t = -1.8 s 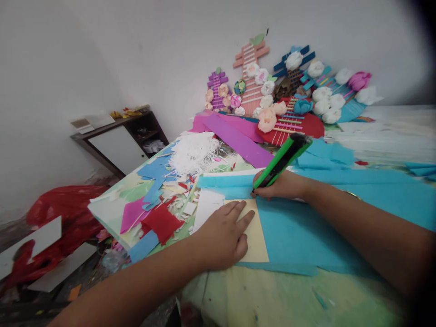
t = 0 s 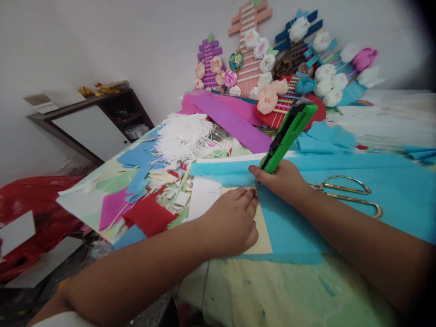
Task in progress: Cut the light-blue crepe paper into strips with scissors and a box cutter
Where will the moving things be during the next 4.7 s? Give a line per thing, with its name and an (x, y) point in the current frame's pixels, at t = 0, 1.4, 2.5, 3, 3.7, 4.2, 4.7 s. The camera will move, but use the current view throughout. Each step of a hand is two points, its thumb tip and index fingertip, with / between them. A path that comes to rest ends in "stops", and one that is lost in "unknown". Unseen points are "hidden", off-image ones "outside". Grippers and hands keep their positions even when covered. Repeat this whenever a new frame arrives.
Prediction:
green and black box cutter: (285, 139) (316, 152) (317, 154) (315, 152) (321, 152) (313, 150) (315, 147)
right hand: (250, 167)/(267, 178) (266, 175)/(273, 178) (265, 179)/(272, 181) (262, 179)/(270, 181) (262, 178)/(272, 182) (259, 180)/(270, 184) (259, 176)/(272, 183)

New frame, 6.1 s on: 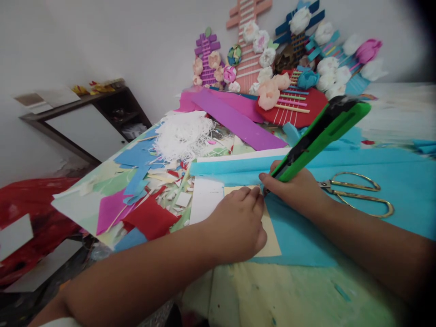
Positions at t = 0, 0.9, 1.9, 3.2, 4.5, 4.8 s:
green and black box cutter: (313, 141) (292, 151) (305, 143) (303, 145) (301, 142) (294, 149)
left hand: (264, 227)/(263, 197) (264, 227)/(261, 204) (265, 226)/(262, 201) (264, 227)/(262, 202) (265, 227)/(261, 203) (264, 226)/(258, 208)
right hand: (261, 175)/(278, 184) (254, 182)/(269, 188) (259, 176)/(272, 187) (258, 180)/(274, 190) (257, 179)/(274, 190) (255, 184)/(273, 193)

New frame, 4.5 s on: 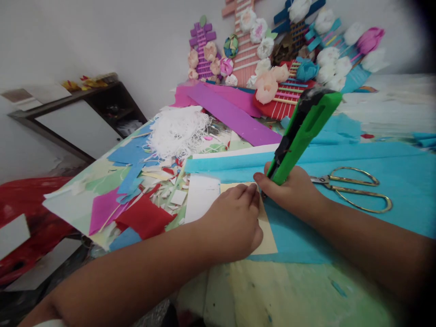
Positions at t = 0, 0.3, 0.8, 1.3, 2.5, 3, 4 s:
green and black box cutter: (299, 136) (292, 143) (303, 137) (300, 139) (317, 143) (304, 141) (298, 142)
right hand: (254, 175)/(271, 187) (251, 180)/(270, 189) (257, 173)/(272, 187) (255, 179)/(273, 189) (268, 175)/(275, 184) (257, 181)/(272, 194) (255, 184)/(273, 196)

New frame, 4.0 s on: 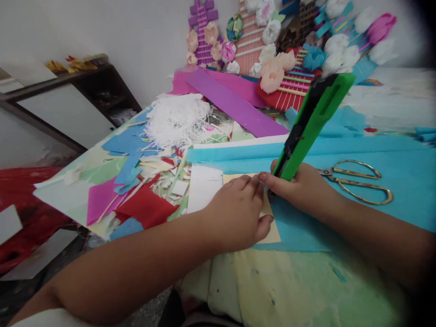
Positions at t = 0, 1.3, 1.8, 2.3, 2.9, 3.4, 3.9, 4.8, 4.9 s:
green and black box cutter: (308, 131) (332, 129) (330, 133) (359, 137) (363, 148) (356, 147) (353, 150) (359, 159) (358, 159)
right hand: (260, 174)/(278, 187) (259, 183)/(280, 187) (260, 186)/(281, 190) (269, 175)/(284, 182) (273, 183)/(285, 190) (275, 183)/(287, 190) (266, 189)/(288, 195) (274, 182)/(286, 185) (272, 187)/(290, 187)

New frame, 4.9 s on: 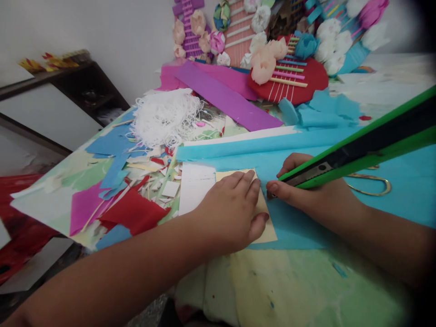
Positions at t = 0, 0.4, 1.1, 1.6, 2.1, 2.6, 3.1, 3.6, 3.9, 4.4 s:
green and black box cutter: (357, 148) (349, 135) (351, 133) (352, 137) (355, 136) (350, 140) (344, 136) (346, 138) (342, 143) (336, 135)
right hand: (266, 183)/(285, 182) (265, 180)/(286, 188) (265, 182)/(284, 188) (263, 189)/(287, 192) (267, 187)/(290, 194) (268, 187)/(289, 194) (261, 196)/(287, 201) (269, 188)/(293, 196) (259, 199)/(285, 204) (268, 193)/(283, 196)

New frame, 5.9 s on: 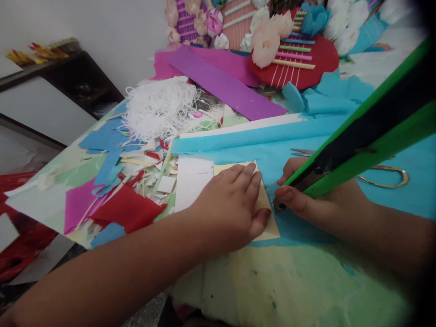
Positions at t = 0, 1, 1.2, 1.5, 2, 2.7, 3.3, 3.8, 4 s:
green and black box cutter: (360, 129) (364, 129) (359, 132) (357, 131) (347, 153) (355, 121) (360, 114) (358, 121) (363, 135)
right hand: (269, 189)/(290, 197) (273, 190)/(293, 200) (268, 194)/(292, 202) (277, 189)/(294, 197) (267, 203)/(291, 205) (270, 192)/(290, 202) (276, 194)/(290, 202) (271, 195)/(294, 204) (267, 208)/(289, 214)

